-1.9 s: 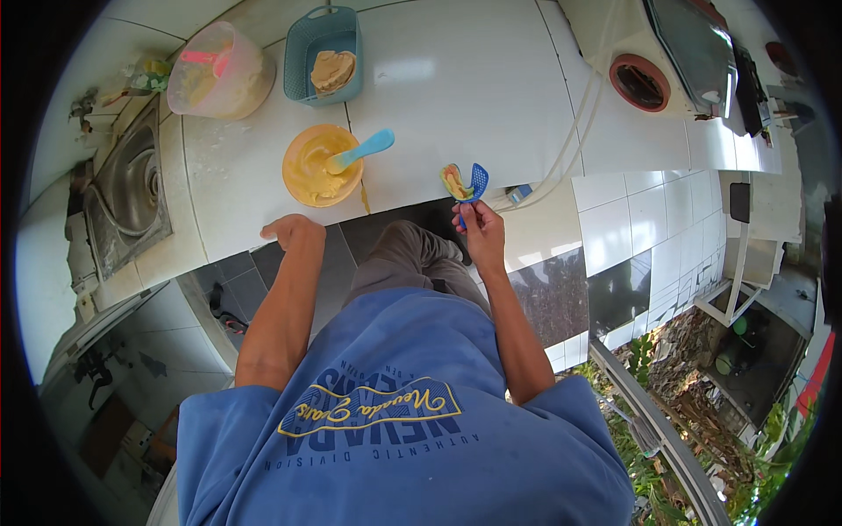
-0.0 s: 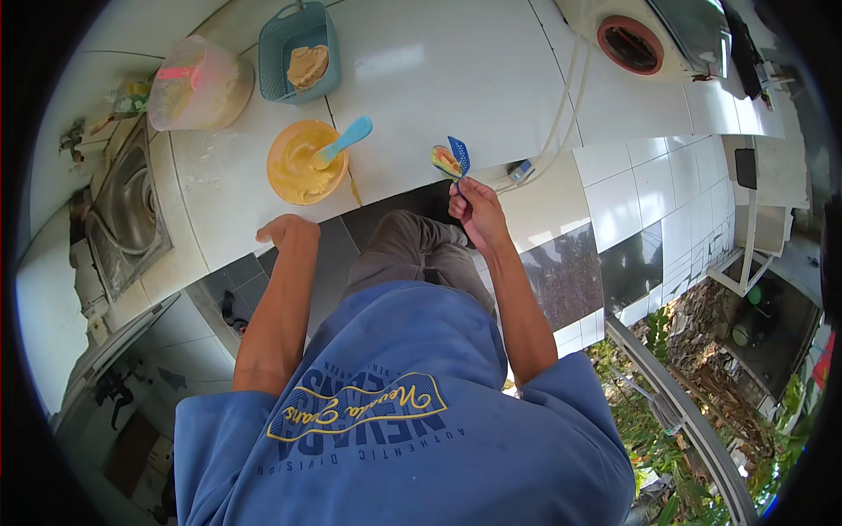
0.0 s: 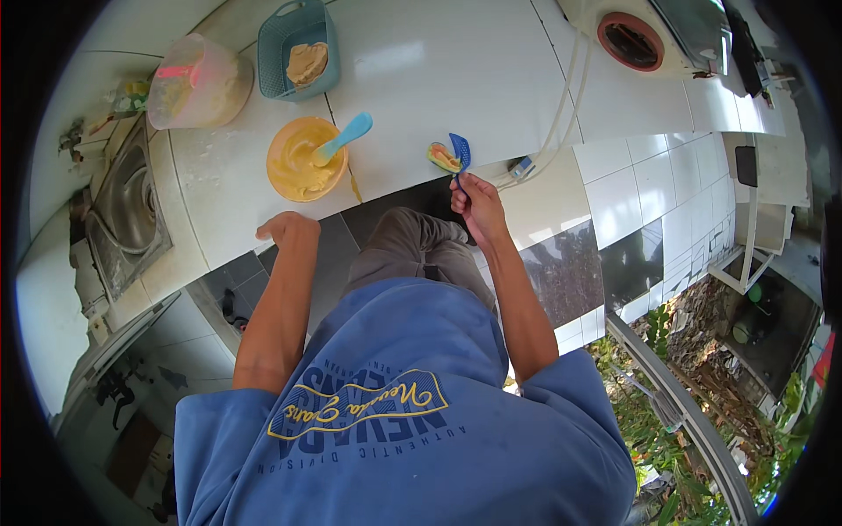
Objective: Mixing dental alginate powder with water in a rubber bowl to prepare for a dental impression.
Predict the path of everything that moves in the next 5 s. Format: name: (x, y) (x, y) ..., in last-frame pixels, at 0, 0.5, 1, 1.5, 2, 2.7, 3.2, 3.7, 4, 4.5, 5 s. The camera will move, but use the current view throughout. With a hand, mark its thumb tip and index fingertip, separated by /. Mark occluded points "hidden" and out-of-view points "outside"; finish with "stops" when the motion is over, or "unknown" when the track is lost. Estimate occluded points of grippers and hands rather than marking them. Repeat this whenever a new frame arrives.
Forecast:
blue dental impression tray: (451, 158) (449, 159) (451, 166) (447, 165) (459, 168) (450, 171) (430, 168) (434, 170) (437, 174) (437, 173) (429, 163)
left hand: (312, 256)/(287, 252) (273, 261)/(275, 239) (259, 249)/(272, 229) (258, 243)/(279, 229) (260, 240)/(290, 224) (260, 242)/(287, 226) (259, 235)/(288, 220) (260, 240)/(279, 223) (260, 243)/(286, 225) (257, 246)/(286, 236) (264, 242)/(292, 237)
right hand: (464, 171)/(454, 187) (461, 171)/(452, 185) (464, 181)/(456, 195) (462, 181)/(451, 194) (474, 185)/(473, 180) (452, 186)/(445, 188) (436, 188)/(429, 194) (438, 185)/(429, 195) (438, 191)/(429, 200) (439, 195)/(439, 197) (437, 191)/(431, 205)

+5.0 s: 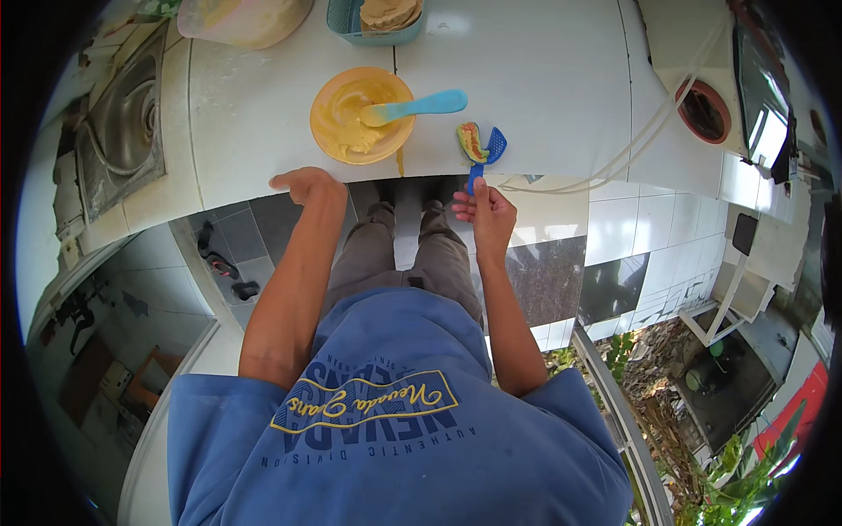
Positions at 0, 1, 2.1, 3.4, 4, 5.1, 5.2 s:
yellow-orange mixing bowl: (362, 116) (380, 116) (351, 136) (364, 136) (354, 132) (357, 131) (363, 139)
light blue spatula: (413, 108) (393, 130) (506, 176) (391, 172) (376, 162) (385, 162) (381, 179)
blue dental impression tray: (480, 149) (466, 164) (466, 164) (466, 164) (478, 148) (473, 154) (473, 154)
left hand: (273, 184)/(301, 183) (347, 102)/(398, 92) (326, 128)/(372, 121) (348, 127)/(396, 130) (319, 139)/(370, 143) (339, 119)/(385, 119) (336, 122)/(383, 119)
right hand: (479, 178)/(467, 189) (438, 139)/(444, 134) (526, 196)/(533, 190) (500, 188)/(505, 189) (473, 170)/(460, 172) (472, 193)/(475, 192) (414, 188)/(435, 177)

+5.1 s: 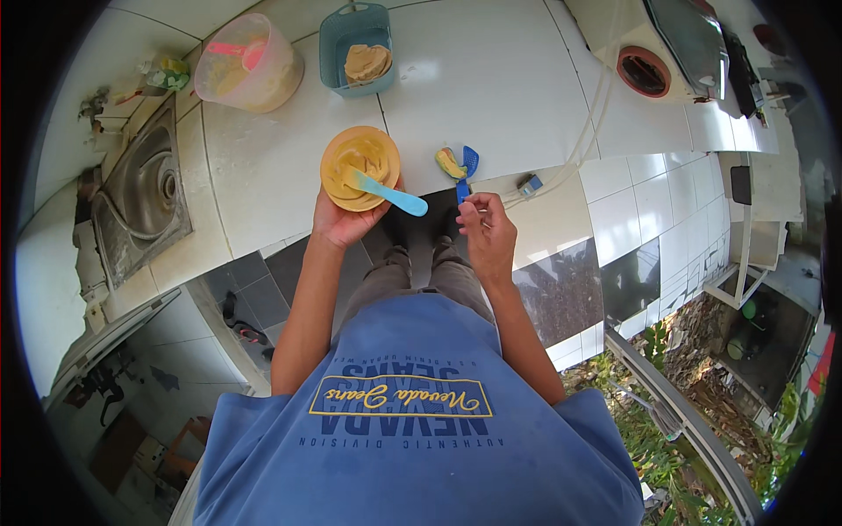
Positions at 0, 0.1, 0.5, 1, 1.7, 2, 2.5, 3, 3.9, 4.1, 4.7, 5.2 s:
yellow-orange mixing bowl: (359, 168) (366, 173) (374, 188) (371, 182) (351, 195) (346, 211) (346, 209) (346, 214) (357, 188) (356, 200) (358, 205) (364, 184)
light blue spatula: (387, 193) (386, 199) (402, 171) (386, 206) (489, 177) (483, 177) (477, 173) (474, 168) (499, 180) (493, 179) (503, 177) (404, 199)
left hand: (342, 164)/(380, 158) (340, 166)/(379, 157) (334, 167)/(375, 152) (330, 164)/(367, 144) (314, 195)/(335, 171) (311, 212)/(330, 187) (312, 210)/(331, 186) (313, 218)/(331, 192) (326, 196)/(346, 168) (325, 206)/(345, 181) (321, 207)/(344, 183) (317, 176)/(349, 148)
right hand: (463, 200)/(468, 201) (413, 202)/(430, 192) (438, 198)/(423, 177) (416, 220)/(411, 207) (504, 190)/(504, 183) (504, 192)/(502, 180) (501, 191)/(497, 177) (496, 187)/(492, 173) (530, 196)/(522, 181) (526, 197)/(516, 183) (528, 191)/(523, 174) (442, 214)/(441, 209)

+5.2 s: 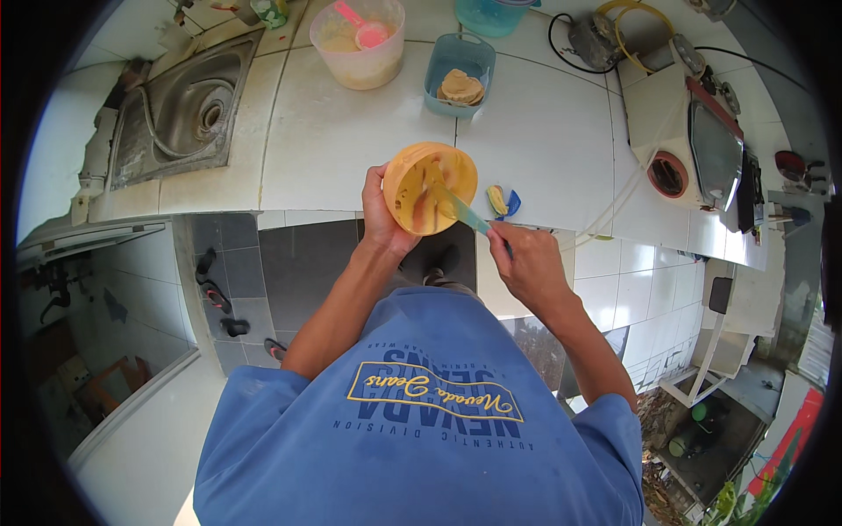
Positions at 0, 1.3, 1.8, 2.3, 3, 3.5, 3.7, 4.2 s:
yellow-orange mixing bowl: (430, 188) (397, 134) (399, 126) (409, 145) (411, 159) (368, 186) (362, 190) (354, 193)
light blue spatula: (466, 213) (446, 173) (478, 182) (501, 165) (522, 216) (525, 220) (521, 220) (514, 209)
left hand: (393, 165)/(429, 153) (334, 126)/(374, 96) (336, 113)/(376, 83) (344, 119)/(390, 97) (363, 141)/(392, 125) (322, 176)/(347, 159) (317, 182)/(341, 162) (309, 189)/(334, 169)
right hand: (494, 236)/(493, 232) (466, 207)/(465, 174) (509, 218)/(505, 195) (532, 187)/(527, 165) (536, 233)/(530, 222) (530, 236)/(535, 226) (528, 237)/(532, 224) (525, 231)/(527, 218)

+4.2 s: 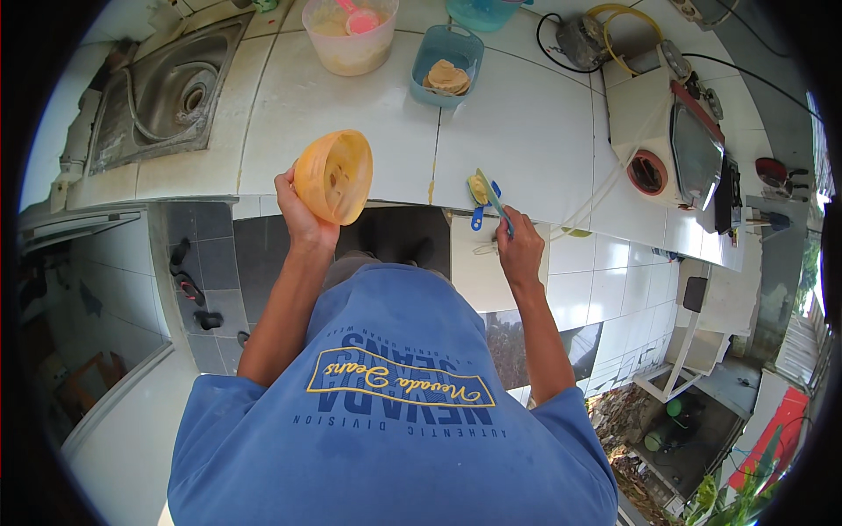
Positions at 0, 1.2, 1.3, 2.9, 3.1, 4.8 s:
yellow-orange mixing bowl: (334, 176) (369, 163) (368, 165) (359, 181) hidden hidden
light blue spatula: (493, 199) (506, 209) (506, 209) (505, 220) (506, 220) (504, 190)
left hand: (290, 171)/(315, 151) (337, 152)/(365, 140) (336, 155)/(364, 143) (329, 181)/(355, 160) unknown
right hand: (504, 221)/(506, 208) (519, 228)/(522, 218) (518, 225)/(520, 216) (520, 237)/(522, 230) (520, 238)/(522, 231) (518, 200)/(517, 192)

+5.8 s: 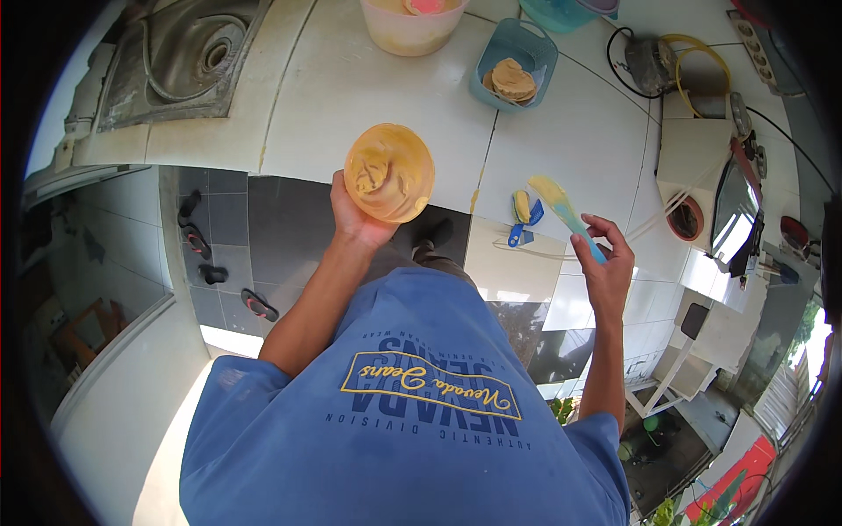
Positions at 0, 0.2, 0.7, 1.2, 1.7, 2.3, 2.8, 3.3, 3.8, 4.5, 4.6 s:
yellow-orange mixing bowl: (389, 172) (416, 165) (450, 116) (478, 101) (501, 94) (521, 108) (515, 86) (527, 80) (505, 82) (466, 94) (461, 95)
light blue spatula: (568, 216) (525, 207) (461, 188) (528, 140) (582, 85) (655, 120) (546, 144) (609, 104) (563, 84) (496, 181) (536, 168)
left hand: (349, 162)/(380, 146) (372, 138)/(412, 127) (392, 92)/(448, 78) (409, 38)/(493, 35) (433, 17)/(528, 26) outside/(544, 33) outside/(528, 5) outside/(562, 16) (424, 22)/(509, 15) (387, 57)/(455, 30) (393, 50)/(468, 16)
right hand: (576, 237)/(582, 221) (547, 237)/(548, 213) (495, 218)/(493, 199) (591, 196)/(567, 152) (640, 169)/(624, 122) (689, 193)/(708, 165) (587, 192)/(588, 184) (626, 185)/(626, 132) (601, 156)/(601, 134) (507, 226)/(464, 202) (536, 221)/(528, 178)

